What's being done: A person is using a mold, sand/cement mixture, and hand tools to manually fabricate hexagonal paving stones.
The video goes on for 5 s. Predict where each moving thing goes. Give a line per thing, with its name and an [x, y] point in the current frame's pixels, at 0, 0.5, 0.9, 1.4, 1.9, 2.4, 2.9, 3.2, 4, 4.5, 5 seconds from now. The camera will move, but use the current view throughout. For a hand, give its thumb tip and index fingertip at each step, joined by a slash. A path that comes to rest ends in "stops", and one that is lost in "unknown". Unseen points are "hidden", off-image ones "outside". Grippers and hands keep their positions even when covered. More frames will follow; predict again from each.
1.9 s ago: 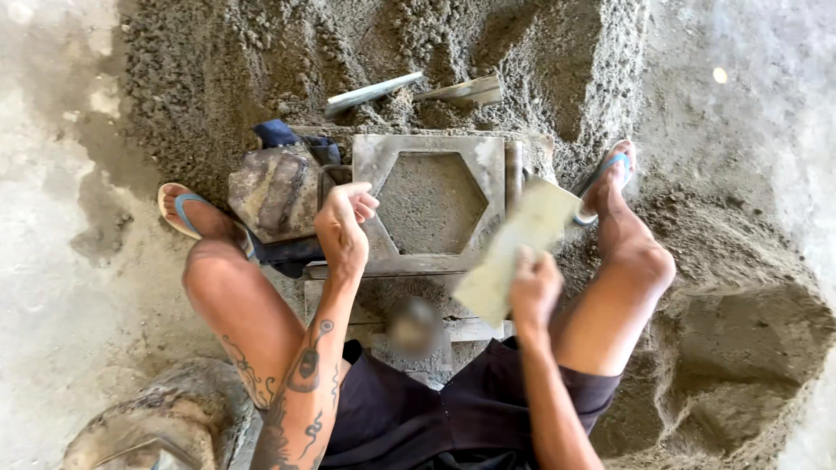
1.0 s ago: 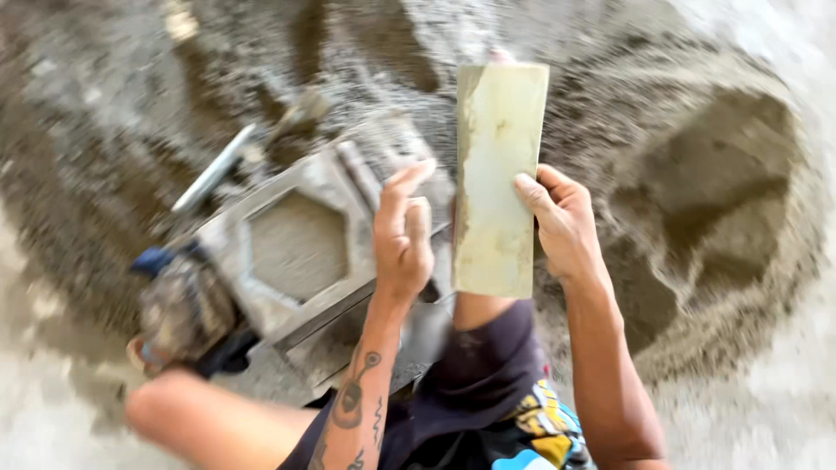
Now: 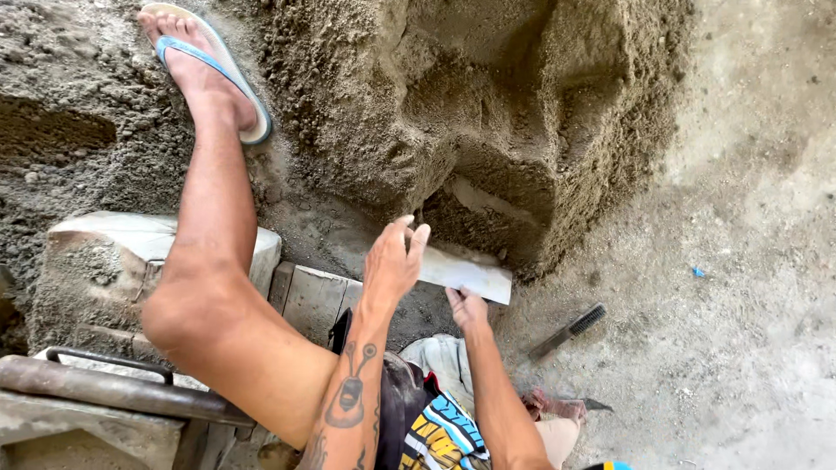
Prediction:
flat rectangular metal scraper plate: [460, 274] [477, 224] [476, 168] [123, 308] [13, 459] outside outside outside outside outside outside
left hand: [420, 223]/[410, 220] [419, 230]/[405, 223] [322, 230]/[330, 203] outside outside [140, 447]/[108, 454] outside/[76, 469] outside outside outside [56, 448]/[59, 444]
right hand: [464, 282]/[466, 277] [473, 239]/[474, 235] [483, 192]/[491, 188] [162, 323]/[161, 307] outside/[52, 466] outside/[18, 460] outside/[24, 450] [12, 453]/[34, 437] [19, 454]/[37, 436] [22, 448]/[41, 430] [12, 457]/[35, 440]

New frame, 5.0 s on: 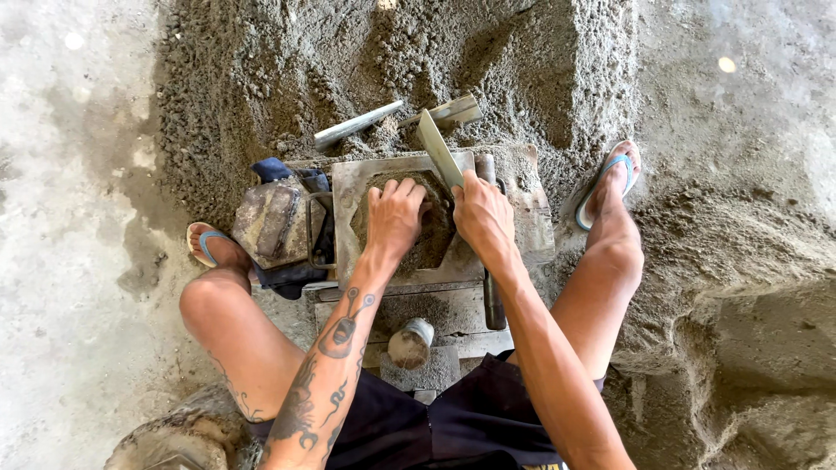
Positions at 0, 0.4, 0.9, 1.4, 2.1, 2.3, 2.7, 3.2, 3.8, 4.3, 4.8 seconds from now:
flat rectangular metal scraper plate: [444, 162] [456, 158] [455, 160] [471, 167] [381, 252] [419, 223] [512, 228] [443, 140] [443, 228] [463, 225] [395, 225]
left hand: [427, 200]/[421, 199] [445, 205]/[434, 200] [425, 200]/[433, 200] [430, 190]/[418, 195] [288, 200]/[287, 183] [306, 202]/[307, 185] [363, 207]/[358, 180] [350, 210]/[344, 178] [304, 208]/[314, 172] [382, 205]/[371, 173] [372, 200]/[364, 169]
right hand: [457, 189]/[463, 196] [465, 187]/[470, 195] [462, 185]/[470, 194] [470, 184]/[479, 177] [382, 262]/[403, 267] [407, 232]/[435, 241] [501, 229]/[511, 253] [460, 170]/[456, 170] [454, 223]/[453, 229] [451, 227]/[451, 245] [403, 229]/[398, 254]

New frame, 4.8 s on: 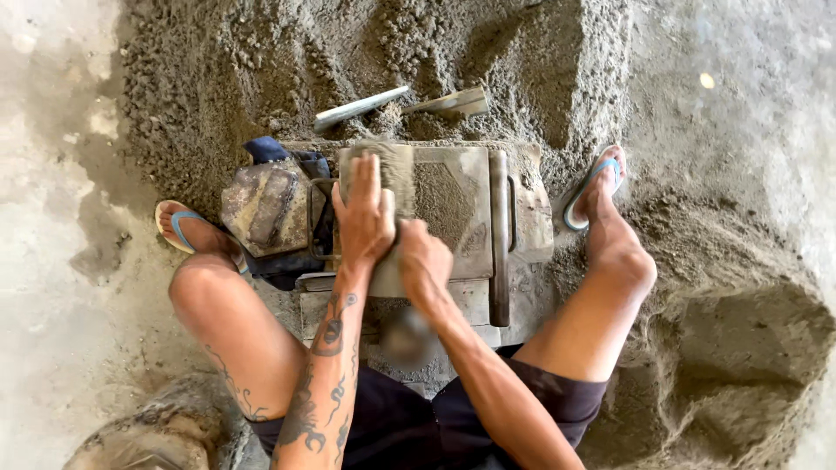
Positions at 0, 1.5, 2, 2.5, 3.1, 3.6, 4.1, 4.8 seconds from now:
flat rectangular metal scraper plate: [395, 215] [660, 389] [722, 395] [650, 390] stops
hexagonal metal press lid with handle: [268, 206] [268, 206] [268, 206] [268, 206] [268, 206] [268, 206] [259, 208] [273, 165]
left hand: [385, 190]/[376, 156] [695, 373]/[673, 351] [733, 413]/[729, 391] [532, 243]/[532, 203] [341, 207]/[317, 178] [467, 267]/[472, 217] [290, 216]/[241, 207] [301, 194]/[270, 164]
right hand: [418, 223]/[408, 248] [669, 396]/[651, 396] [720, 412]/[704, 401] [659, 261]/[623, 243] [538, 244]/[504, 240] [487, 200]/[437, 195] [298, 188]/[267, 178] [319, 190]/[300, 157]

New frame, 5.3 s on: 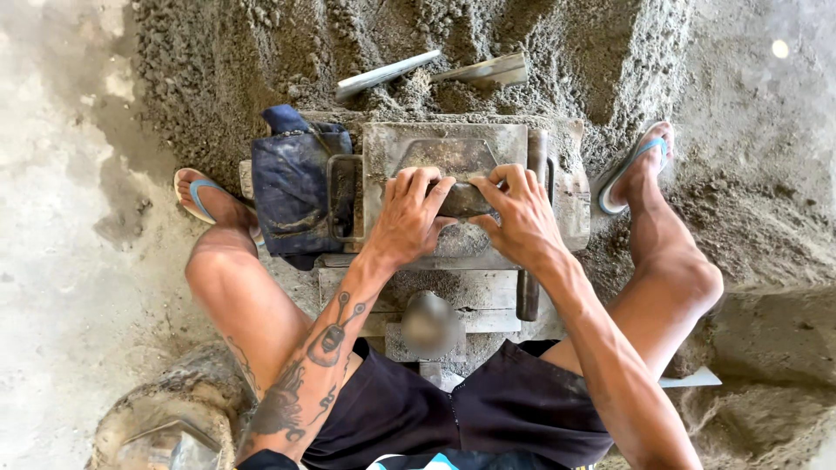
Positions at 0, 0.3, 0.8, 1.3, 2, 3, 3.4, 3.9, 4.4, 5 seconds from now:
thick metal tamping rod: [533, 223] [533, 223] [533, 223] [531, 230] [472, 239] [494, 238] [489, 238] [493, 221] [487, 261] [463, 224]
left hand: [458, 220]/[451, 180] [456, 217]/[449, 180] [453, 219]/[444, 179] [381, 183]/[317, 169] [394, 175]/[323, 166] [389, 199]/[313, 168] [387, 198]/[315, 169] [334, 174]/[338, 196] [332, 174]/[337, 187] [386, 189]/[309, 170]
right hand: [475, 219]/[474, 185] [473, 218]/[472, 184] [469, 218]/[467, 184] [530, 235]/[514, 267] [471, 229]/[467, 274] [496, 242]/[486, 290] [496, 263]/[492, 302] [489, 273]/[470, 317] [490, 251]/[481, 299] [453, 258]/[444, 300]

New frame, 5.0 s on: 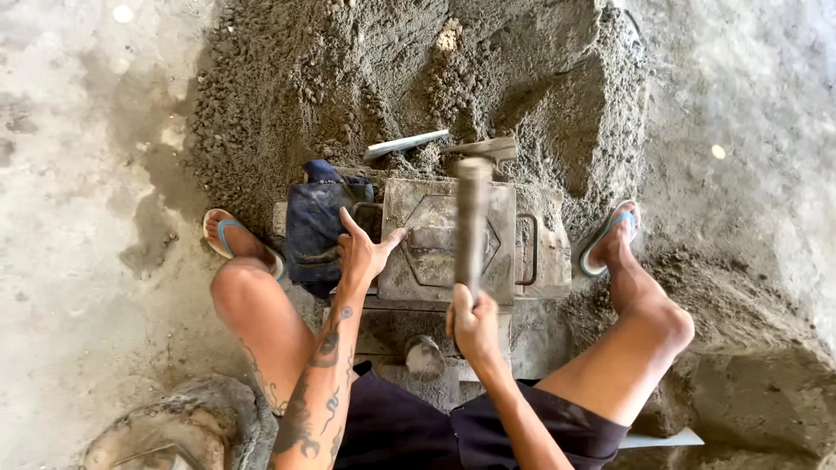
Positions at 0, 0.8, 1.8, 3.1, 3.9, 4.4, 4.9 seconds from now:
square metal mold with hexagonal cavity: [448, 242] [448, 242] [448, 242] [446, 245] [453, 239] [445, 361] [441, 369]
hexagonal metal press lid with handle: [445, 240] [445, 240] [445, 240] [445, 240] [452, 238] [446, 361] [442, 369]
thick metal tamping rod: [468, 255] [484, 279] [492, 329] [582, 267] [566, 252] stops
left hand: [402, 229]/[338, 210] [404, 231]/[341, 213] [401, 235]/[336, 213] [394, 236]/[346, 216] [371, 206]/[366, 242] [351, 317]/[358, 350] [352, 320]/[354, 351]
right hand: [459, 280]/[450, 317] [487, 274]/[478, 319] [497, 356]/[506, 410] [574, 270]/[560, 300] [519, 208]/[518, 217] [519, 322]/[515, 326] [521, 328]/[519, 340]

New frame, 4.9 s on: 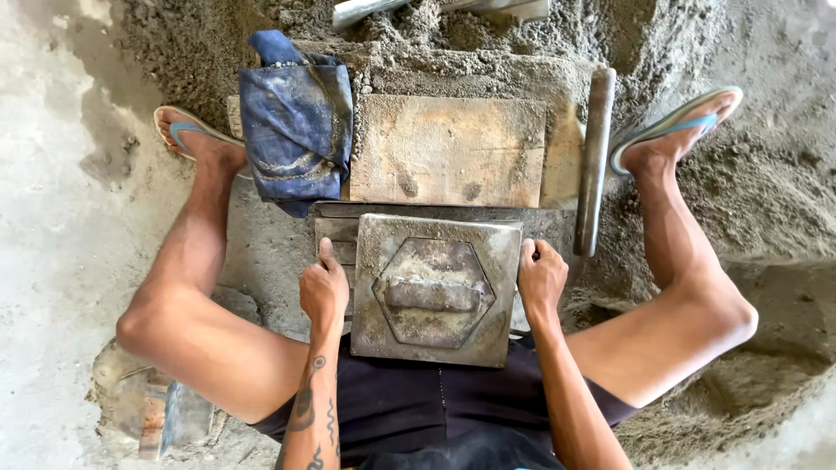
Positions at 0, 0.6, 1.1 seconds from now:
square metal mold with hexagonal cavity: [435, 291] [434, 263] [428, 237]
left hand: [330, 242]/[339, 272] [348, 238]/[364, 261] [367, 224]/[359, 227]
right hand: [529, 244]/[526, 256] [498, 234]/[500, 239] [492, 223]/[494, 220]

